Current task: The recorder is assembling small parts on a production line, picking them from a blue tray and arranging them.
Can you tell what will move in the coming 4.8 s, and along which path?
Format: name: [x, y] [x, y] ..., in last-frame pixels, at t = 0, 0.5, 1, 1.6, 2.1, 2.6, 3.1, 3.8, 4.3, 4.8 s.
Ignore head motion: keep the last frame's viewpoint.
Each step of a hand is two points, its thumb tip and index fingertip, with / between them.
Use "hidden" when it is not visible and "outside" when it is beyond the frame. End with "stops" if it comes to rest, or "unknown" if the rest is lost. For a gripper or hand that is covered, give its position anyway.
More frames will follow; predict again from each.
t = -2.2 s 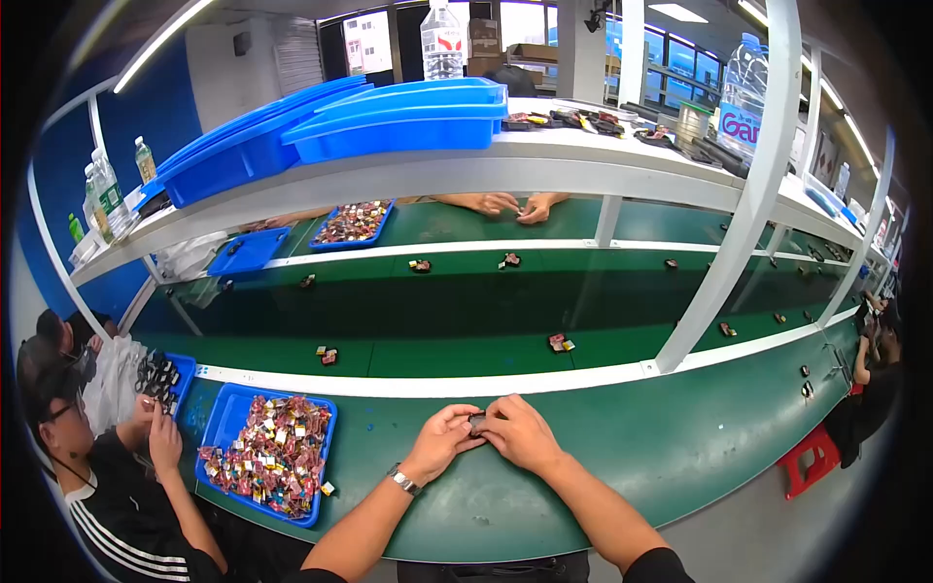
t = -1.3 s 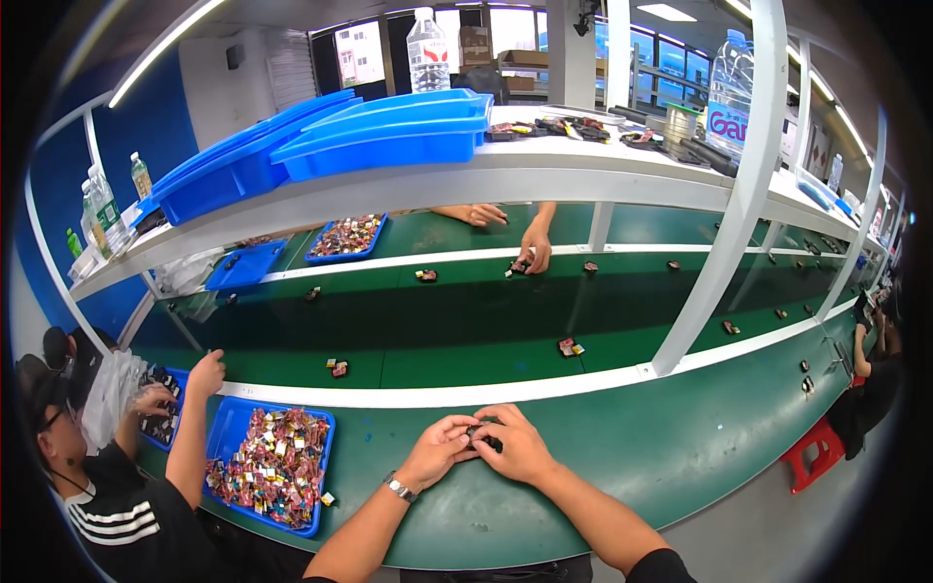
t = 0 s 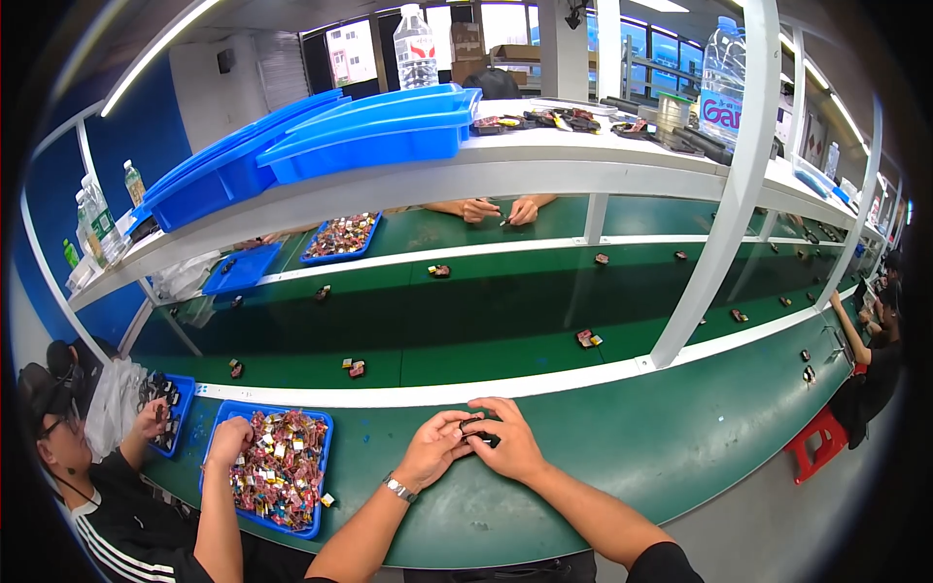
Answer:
small black housing with circuit board and battery: [474, 430] [468, 427] [465, 427] [465, 428] [465, 425] [500, 354] [530, 344] stops
small black housing with circuit board and battery: [354, 369] [354, 369] [354, 369] [354, 369] [354, 369] [354, 369] [354, 369] [472, 447] [460, 427] [461, 426]
left hand: [460, 430]/[466, 419] [457, 426]/[463, 412] [461, 426]/[466, 414] [461, 426]/[466, 415] [462, 425]/[468, 412] [432, 406]/[437, 398] [409, 401]/[414, 401] [462, 430]/[479, 430] [460, 428]/[470, 418] [461, 429]/[470, 419]
right hand: [473, 439]/[468, 429] [472, 434]/[470, 421] [475, 433]/[470, 423] [473, 429]/[471, 426] [474, 432]/[471, 422] [493, 356]/[497, 340] [407, 376]/[432, 349] [489, 452]/[473, 403] [478, 437]/[472, 427] [483, 440]/[480, 433]

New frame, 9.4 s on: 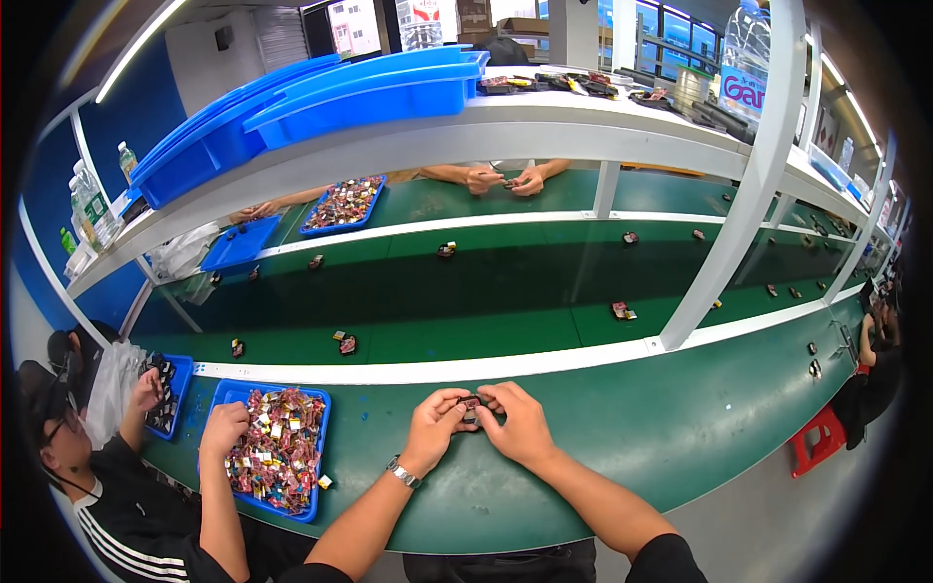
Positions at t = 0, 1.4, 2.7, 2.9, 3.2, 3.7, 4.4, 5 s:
small black housing with circuit board and battery: [472, 411] [522, 330] [547, 331] stops
small black housing with circuit board and battery: [347, 344] [347, 344] [455, 411] [461, 414] [468, 416] stops
left hand: [461, 405]/[467, 394] [387, 351]/[360, 350] [461, 413]/[473, 386] [464, 411]/[474, 385] [465, 412]/[477, 393] [463, 412]/[475, 399] [464, 423]/[475, 398] [459, 414]/[471, 399]
right hand: [480, 410]/[482, 396] [533, 333]/[540, 324] [487, 414]/[474, 396] [483, 418]/[471, 405] [484, 427]/[486, 417] [482, 427]/[481, 417] [476, 425]/[475, 418] [474, 427]/[470, 419]

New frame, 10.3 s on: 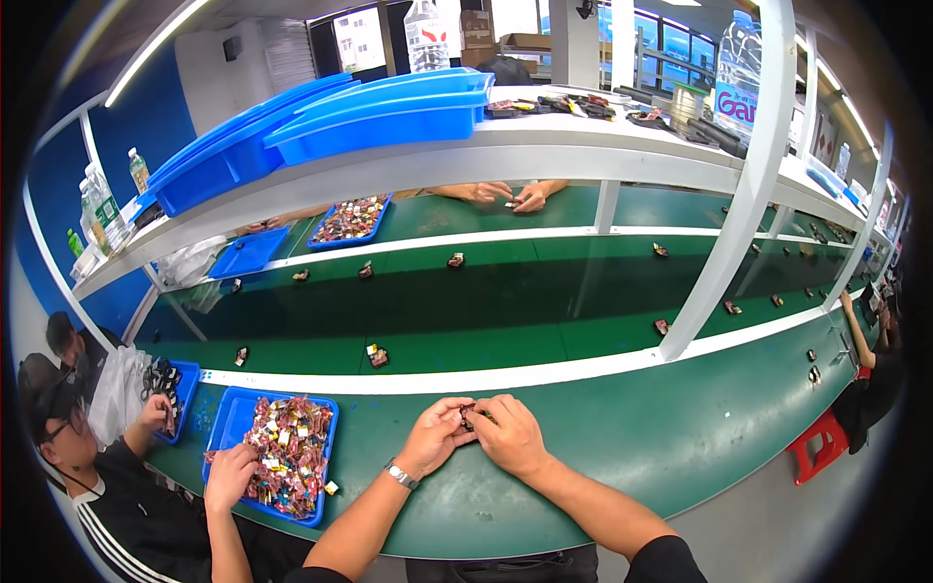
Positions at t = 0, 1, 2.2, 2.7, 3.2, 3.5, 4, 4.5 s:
left hand: [459, 413]/[469, 404] [457, 412]/[466, 400] [461, 417]/[469, 414] [465, 425]/[467, 422] [465, 421]/[468, 419] [464, 416]/[472, 403] stops

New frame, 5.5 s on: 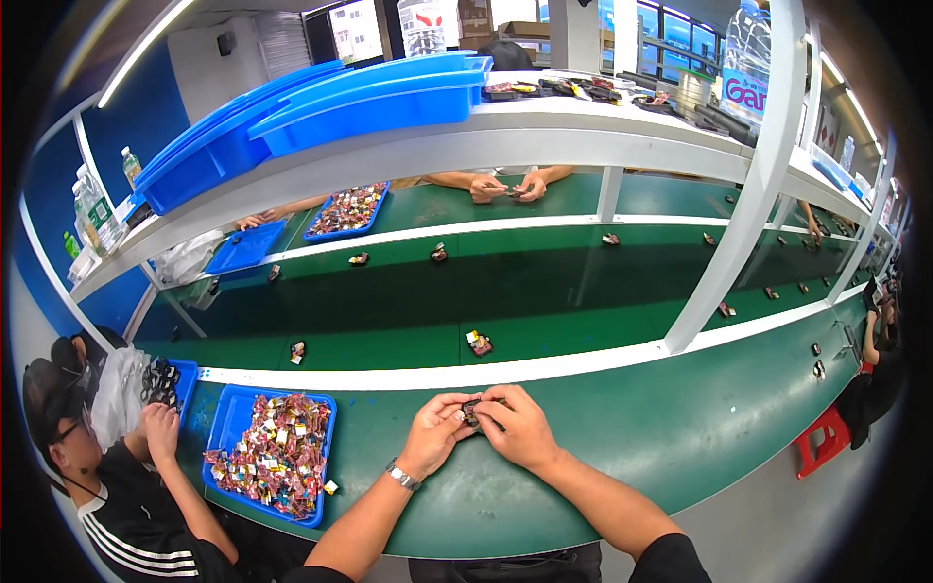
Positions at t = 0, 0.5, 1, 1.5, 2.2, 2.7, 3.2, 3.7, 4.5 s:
small black housing with circuit board and battery: [471, 412] [467, 417] [467, 418] [473, 416] [479, 405] [542, 367] [597, 328] stops
small black housing with circuit board and battery: [480, 344] [480, 344] [480, 344] [480, 344] [480, 344] [480, 344] [464, 442] [473, 434] [469, 434]
right hand: [482, 417]/[480, 408] [485, 418]/[478, 408] [488, 420]/[478, 408] [487, 418]/[479, 411] [478, 416]/[477, 395] [548, 335]/[563, 317] [495, 427]/[490, 377] [478, 422]/[482, 400] [490, 427]/[488, 417]

